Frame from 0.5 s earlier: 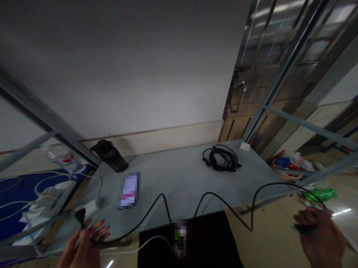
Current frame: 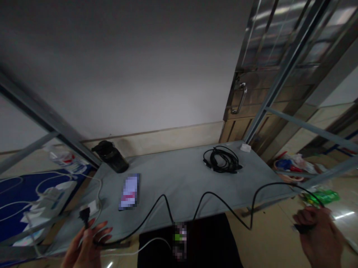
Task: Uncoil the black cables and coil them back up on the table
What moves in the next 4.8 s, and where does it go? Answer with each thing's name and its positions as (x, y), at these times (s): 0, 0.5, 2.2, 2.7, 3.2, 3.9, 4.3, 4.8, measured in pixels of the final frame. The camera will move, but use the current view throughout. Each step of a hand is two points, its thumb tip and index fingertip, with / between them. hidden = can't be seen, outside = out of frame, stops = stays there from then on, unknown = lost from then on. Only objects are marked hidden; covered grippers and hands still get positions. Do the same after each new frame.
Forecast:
black cable: (199, 204) (198, 203) (183, 193) (182, 193) (181, 190) (187, 184) stops
left hand: (91, 232)/(90, 228) (103, 224)/(101, 223) (168, 198)/(172, 198) (167, 199)/(164, 188) (171, 200)/(169, 188) (178, 201)/(178, 194) (178, 201)/(177, 191) (179, 201)/(177, 190)

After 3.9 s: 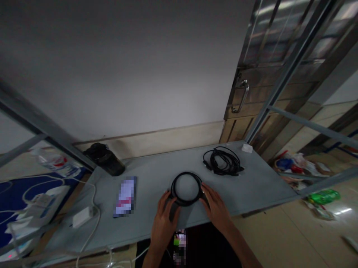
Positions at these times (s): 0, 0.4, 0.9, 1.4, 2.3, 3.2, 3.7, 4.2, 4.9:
black cable: (223, 161) (223, 161) (223, 161) (225, 161) (227, 175) (191, 228) (188, 220) (191, 215) (191, 215)
left hand: (177, 207)/(176, 199) (177, 206)/(176, 196) (178, 206)/(175, 195) (178, 206)/(175, 196) (175, 211)/(173, 199) (163, 225)/(179, 213) (174, 228)/(179, 221) (194, 260)/(191, 235) (150, 227)/(151, 207)
right hand: (201, 199)/(201, 184) (200, 201)/(196, 187) (221, 171)/(226, 160) (224, 170)/(225, 168) (246, 168)/(244, 174) outside/(181, 252) (180, 266)/(178, 246) (199, 232)/(196, 217) (246, 207)/(235, 208)

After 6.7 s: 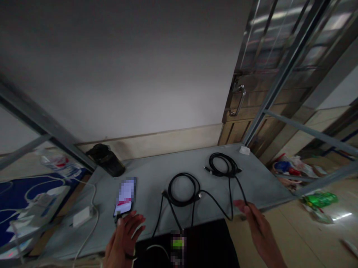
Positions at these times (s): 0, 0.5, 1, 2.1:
black cable: (194, 212) (167, 227) (169, 227) (183, 185)
left hand: (123, 218)/(133, 215) (152, 221)/(166, 218) (150, 221)/(162, 223) (174, 185)/(169, 182)

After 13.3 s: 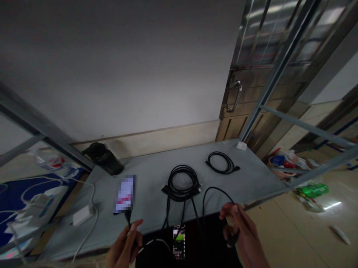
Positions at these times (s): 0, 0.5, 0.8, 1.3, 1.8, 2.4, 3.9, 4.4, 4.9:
black cable: (190, 212) (175, 219) (177, 211) (175, 216) (180, 203) (181, 173) (180, 175) (180, 178) (180, 179)
right hand: (233, 208)/(224, 209) (189, 230)/(184, 224) (192, 218)/(184, 225) (179, 241)/(172, 241) (183, 234)/(177, 227) (190, 185)/(188, 184) (184, 192)/(188, 180) (183, 191)/(189, 167) (183, 198)/(185, 171)

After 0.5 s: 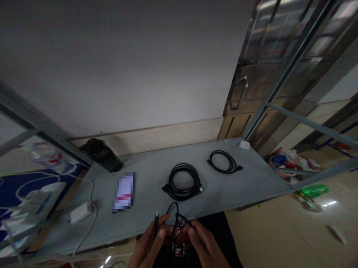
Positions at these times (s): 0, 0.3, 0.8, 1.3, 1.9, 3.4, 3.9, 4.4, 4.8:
black cable: (177, 220) (179, 213) (177, 218) (181, 204) (183, 172) (181, 173) (182, 176) stops
right hand: (192, 232)/(185, 225) (195, 222)/(187, 227) (181, 246)/(174, 244) (184, 234)/(179, 227) (192, 184)/(189, 183) (185, 191)/(190, 179) (185, 190)/(191, 165) (184, 197)/(186, 169) (184, 198)/(187, 177)

